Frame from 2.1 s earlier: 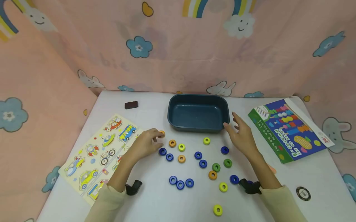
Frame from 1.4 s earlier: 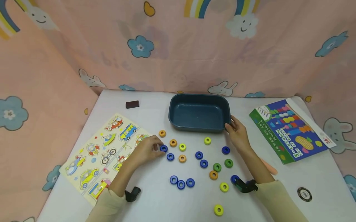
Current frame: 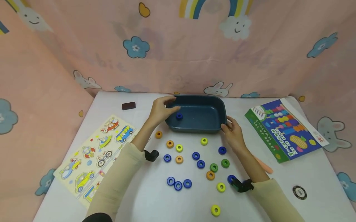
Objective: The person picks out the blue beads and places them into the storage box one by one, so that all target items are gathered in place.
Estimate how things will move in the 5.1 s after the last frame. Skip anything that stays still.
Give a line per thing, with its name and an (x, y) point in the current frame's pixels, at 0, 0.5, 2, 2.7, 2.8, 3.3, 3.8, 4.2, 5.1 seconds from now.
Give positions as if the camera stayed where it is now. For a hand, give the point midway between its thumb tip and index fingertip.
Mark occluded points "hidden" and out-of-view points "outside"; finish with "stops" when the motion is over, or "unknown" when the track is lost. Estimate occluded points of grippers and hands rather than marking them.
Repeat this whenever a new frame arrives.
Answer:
blue ring bead: (167, 158) (167, 158) (175, 129) (185, 119) (186, 117) (199, 110) stops
blue ring bead: (171, 181) (171, 181) (171, 181) (171, 181) (171, 181) (171, 181) (171, 184) (171, 180) (186, 117)
left hand: (179, 103) (171, 123) (176, 131) (184, 110) (183, 111) (178, 146) (175, 188) (175, 182) (188, 119)

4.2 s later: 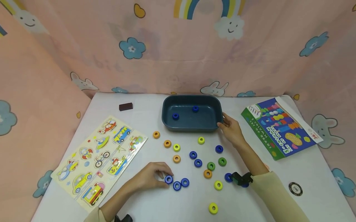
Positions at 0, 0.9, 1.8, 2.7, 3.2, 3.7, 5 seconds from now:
blue ring bead: (169, 179) (182, 117) (189, 127) stops
blue ring bead: (177, 186) (177, 186) (177, 186) (178, 188) (178, 167) (177, 124) (180, 126)
left hand: (172, 181) (184, 118) (181, 136) (180, 190) (179, 169) (178, 126) (184, 148)

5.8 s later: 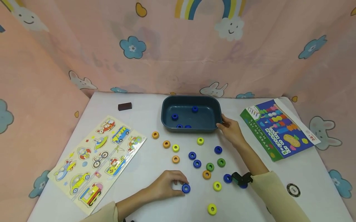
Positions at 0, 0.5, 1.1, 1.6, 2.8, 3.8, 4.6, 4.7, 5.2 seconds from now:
blue ring bead: (186, 188) (184, 161) (183, 117) (184, 120) (182, 114) stops
blue ring bead: (218, 150) (218, 150) (218, 150) (218, 150) (218, 150) (218, 142) (201, 112) (201, 111) (197, 126)
left hand: (188, 191) (186, 162) (185, 118) (185, 113) (165, 109) stops
right hand: (221, 118) (221, 118) (221, 118) (221, 118) (223, 136) (218, 142) (201, 112) (201, 111) (206, 112)

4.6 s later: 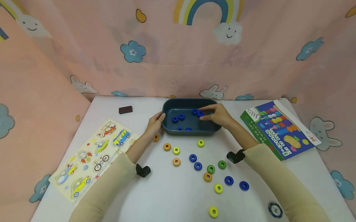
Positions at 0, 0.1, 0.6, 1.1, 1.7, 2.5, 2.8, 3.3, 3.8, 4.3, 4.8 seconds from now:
blue ring bead: (201, 114) (201, 113) (197, 128) stops
blue ring bead: (244, 186) (244, 186) (244, 186) (244, 186) (244, 186) (244, 185) (238, 166) (215, 126) (202, 110) (205, 110) (205, 110)
right hand: (201, 114) (201, 113) (206, 114) (231, 137) (242, 177) (244, 185) (238, 166) (215, 126) (201, 110) (207, 113) (221, 134)

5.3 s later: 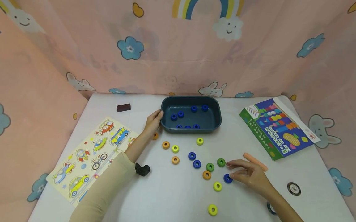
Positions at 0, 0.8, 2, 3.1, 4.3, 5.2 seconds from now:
blue ring bead: (228, 178) (228, 177) (199, 111) (197, 123) stops
blue ring bead: (197, 164) (197, 164) (197, 164) (197, 164) (195, 165) (193, 115)
right hand: (230, 169) (228, 178) (200, 112) (202, 137) (195, 167) (194, 116)

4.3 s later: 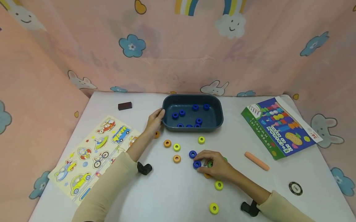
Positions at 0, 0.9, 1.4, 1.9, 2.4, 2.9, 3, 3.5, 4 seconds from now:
blue ring bead: (197, 164) (195, 114) (189, 111) stops
blue ring bead: (192, 154) (192, 154) (192, 154) (192, 154) (193, 154) (193, 155) (193, 154) (193, 134) (194, 112)
right hand: (196, 166) (195, 115) (194, 111) (194, 127) (193, 153) (193, 157) (193, 156) (193, 136) (193, 113)

